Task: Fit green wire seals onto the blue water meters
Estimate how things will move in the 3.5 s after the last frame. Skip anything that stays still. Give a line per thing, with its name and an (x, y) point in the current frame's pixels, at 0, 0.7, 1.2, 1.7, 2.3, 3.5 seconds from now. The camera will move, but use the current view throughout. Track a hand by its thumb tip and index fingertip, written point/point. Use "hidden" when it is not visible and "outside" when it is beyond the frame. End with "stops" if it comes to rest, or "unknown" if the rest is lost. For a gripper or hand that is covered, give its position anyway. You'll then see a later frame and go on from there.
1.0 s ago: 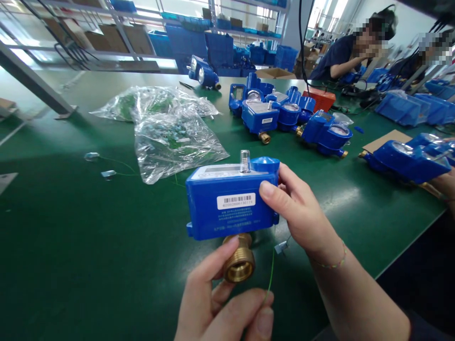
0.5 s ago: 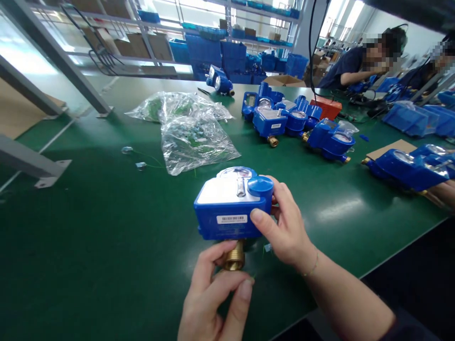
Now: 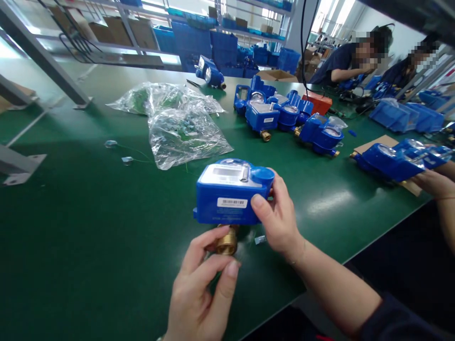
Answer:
blue water meter with brass fitting: (233, 197) (198, 206) stops
green wire seal with pale plastic tag: (259, 240) (241, 276) (232, 259) (222, 241) (239, 243) (235, 255)
left hand: (231, 269)/(240, 269) (212, 319)/(222, 316) (216, 333)/outside (216, 266)/(225, 262) (216, 265)/(222, 264) (219, 272)/(222, 274)

